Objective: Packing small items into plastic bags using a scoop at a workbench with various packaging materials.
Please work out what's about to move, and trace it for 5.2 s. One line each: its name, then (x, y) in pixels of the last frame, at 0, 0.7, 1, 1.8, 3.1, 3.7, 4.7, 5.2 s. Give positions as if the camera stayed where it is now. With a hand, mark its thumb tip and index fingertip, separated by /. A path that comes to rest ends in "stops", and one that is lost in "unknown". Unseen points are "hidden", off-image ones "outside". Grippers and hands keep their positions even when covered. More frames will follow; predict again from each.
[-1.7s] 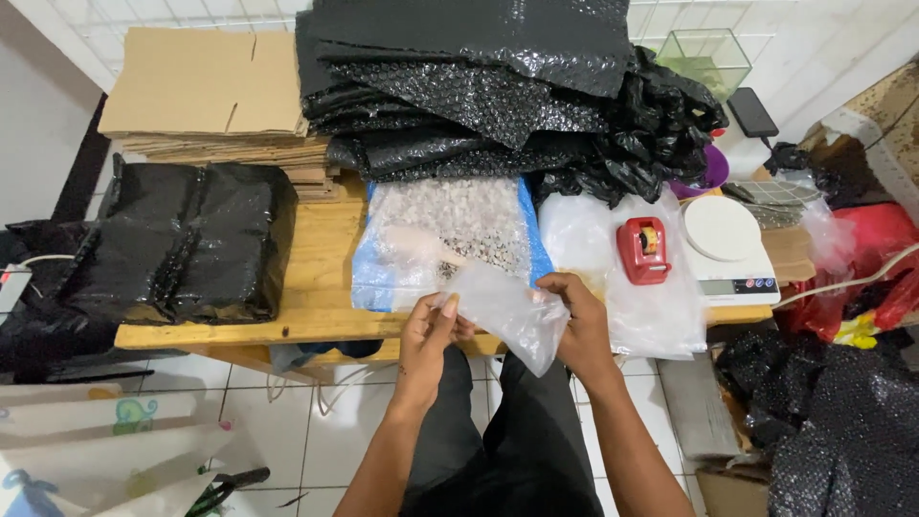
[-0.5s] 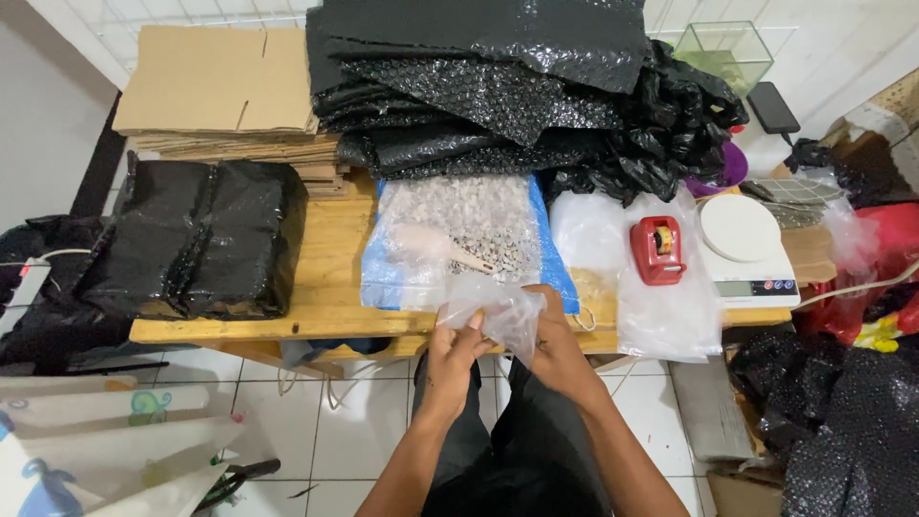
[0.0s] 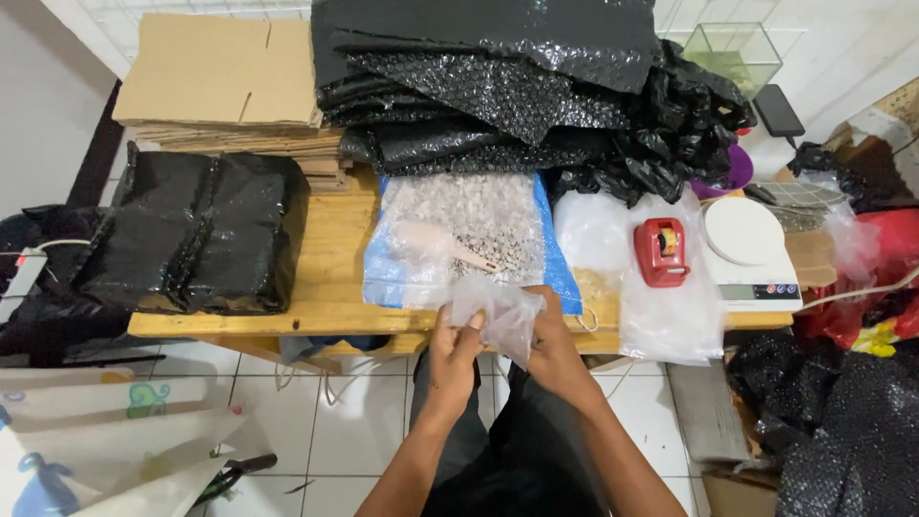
clear plastic bag: (497, 312) (432, 282) (461, 290) (505, 324) (514, 318) (522, 334) (504, 358) (503, 331)
left hand: (479, 316)/(469, 293) (412, 298)/(392, 279) (435, 314)/(408, 293) (441, 296)/(446, 292) (460, 292)/(474, 307) (499, 320)/(507, 318) (484, 324)/(483, 331) (455, 297)/(464, 308)
right hand: (494, 334)/(494, 329) (511, 258)/(505, 254) (524, 299)/(516, 265) (560, 299)/(548, 283) (547, 304)/(537, 298) (556, 298)/(546, 292) (522, 316)/(515, 311) (542, 297)/(527, 286)

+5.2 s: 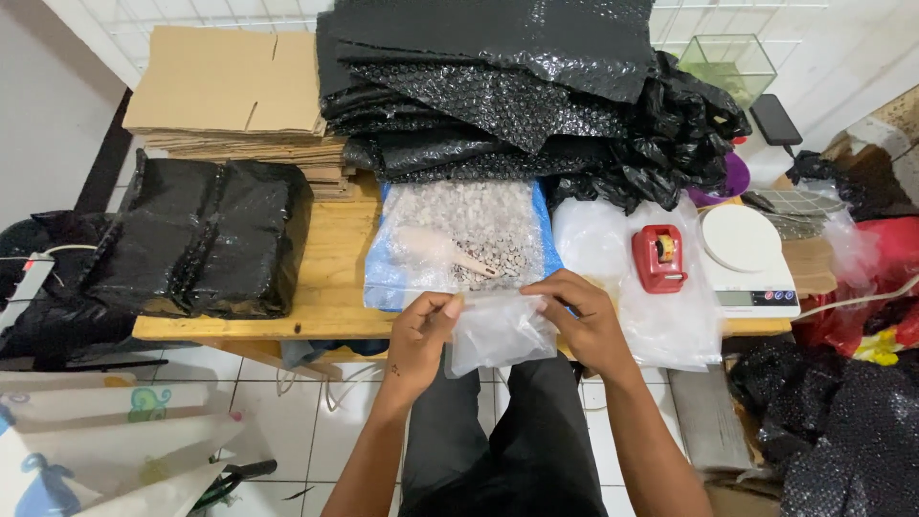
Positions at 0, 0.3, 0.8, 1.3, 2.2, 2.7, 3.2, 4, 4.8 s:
clear plastic bag: (498, 333) (498, 317) (501, 326) (502, 337) (491, 275) (491, 276) (482, 277) (476, 269) (465, 284)
left hand: (452, 299)/(460, 311) (471, 313)/(441, 276) (473, 330)/(472, 286) (474, 356)/(475, 294) (481, 322)/(482, 317) (473, 318)/(464, 295) (438, 323)/(469, 302) (438, 303)/(454, 293) (439, 332)/(455, 313)
right hand: (536, 299)/(522, 289) (544, 294)/(540, 268) (542, 307)/(537, 302) (534, 322)/(526, 290) (526, 302)/(525, 318) (521, 314)/(535, 280) (536, 314)/(524, 277) (524, 291)/(522, 287) (508, 306)/(514, 305)

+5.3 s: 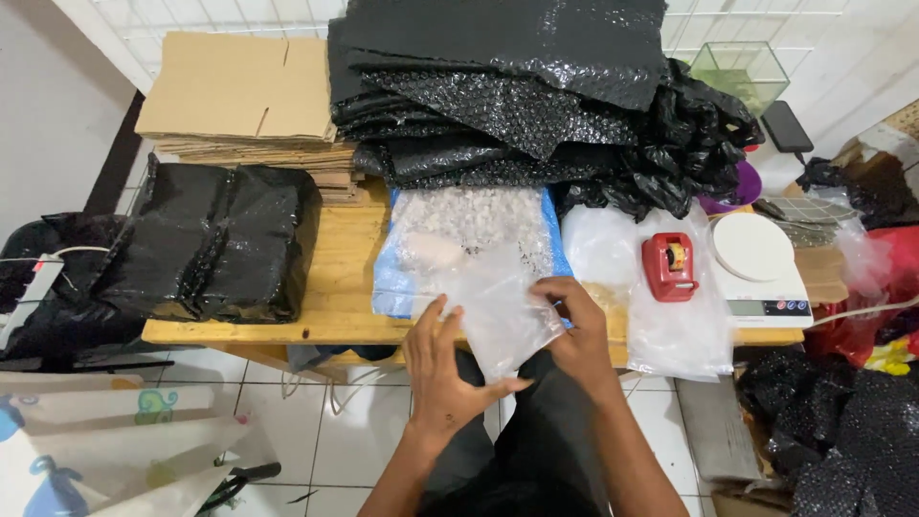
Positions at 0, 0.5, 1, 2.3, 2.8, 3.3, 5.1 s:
clear plastic bag: (495, 310) (506, 356) (518, 344) (496, 367) (500, 358) (509, 346) (525, 303)
left hand: (525, 381)/(459, 310) (462, 306)/(467, 322) (460, 325)/(467, 337) (472, 342)/(481, 341) (472, 354)/(452, 297) (477, 338)/(451, 294) unknown
right hand: (539, 305)/(533, 291) (532, 332)/(524, 319) (553, 314)/(548, 301) (541, 355)/(535, 303) (536, 328)/(540, 318) (559, 320)/(566, 318) (564, 325)/(587, 276)

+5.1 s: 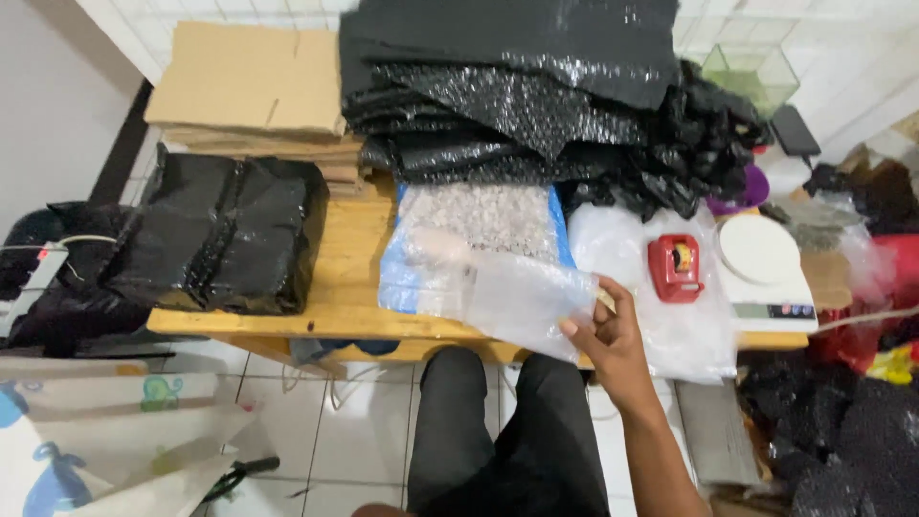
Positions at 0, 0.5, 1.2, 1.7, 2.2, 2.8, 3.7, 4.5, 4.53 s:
clear plastic bag: (530, 302) (525, 301) (517, 282) (530, 294) (529, 289) (488, 234) (444, 199) (437, 198) (436, 199)
pale pink plastic scoop: (442, 247) (442, 247) (442, 247) (442, 247) (442, 247) (454, 244) (472, 240) (525, 256) (534, 254)
right hand: (569, 324)/(592, 276) (571, 322)/(593, 278) (569, 317)/(587, 276) (540, 323)/(539, 297) (544, 290)/(551, 295) (525, 282)/(528, 281) (506, 253)/(499, 244) (578, 255)/(562, 250) (585, 254)/(569, 249)

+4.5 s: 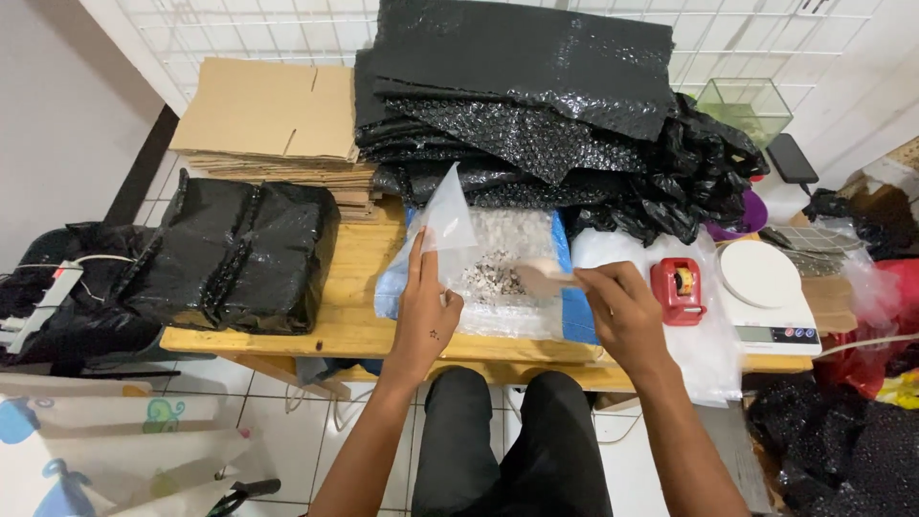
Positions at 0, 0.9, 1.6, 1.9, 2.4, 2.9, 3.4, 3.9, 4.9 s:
clear plastic bag: (447, 223) (455, 219) (453, 216) (454, 223) (451, 226) (479, 236) (499, 236) (506, 255) (501, 263)
pale pink plastic scoop: (541, 279) (534, 279) (514, 272) (500, 268) (506, 277) (522, 285) (562, 276) (551, 234) (526, 231)
left hand: (445, 298)/(433, 231) (457, 297)/(448, 232) (452, 289)/(446, 235) (447, 287)/(446, 248) (449, 297)/(445, 260) (468, 281)/(454, 231) (474, 233)/(488, 212) (506, 239)/(511, 220) (504, 253)/(497, 222)
right hand: (590, 279)/(575, 274) (552, 292)/(551, 289) (515, 280)/(524, 283) (500, 274)/(509, 274) (513, 278)/(515, 283) (553, 290)/(552, 304) (600, 281)/(594, 292) (592, 228)/(598, 249) (559, 219)/(573, 222)

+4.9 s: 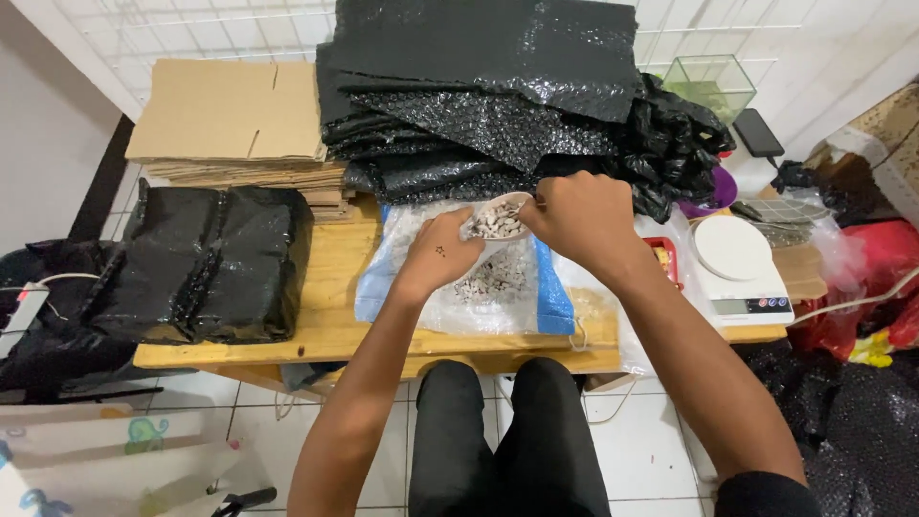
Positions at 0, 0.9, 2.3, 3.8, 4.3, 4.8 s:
clear plastic bag: (478, 253) (465, 259) (470, 254) (450, 232) (456, 234) (453, 254)
pale pink plastic scoop: (501, 218) (478, 224) (479, 224) (492, 283) (524, 251) (482, 219)
left hand: (480, 243)/(472, 212) (440, 234)/(463, 202) (442, 235)/(466, 199) (427, 216)/(437, 194) (436, 229)/(451, 212) (449, 243)/(449, 203)
right hand: (533, 204)/(547, 206) (510, 210)/(523, 214) (513, 209)/(523, 210) (517, 282)/(520, 289) (556, 248)/(557, 260) (509, 217)/(520, 215)

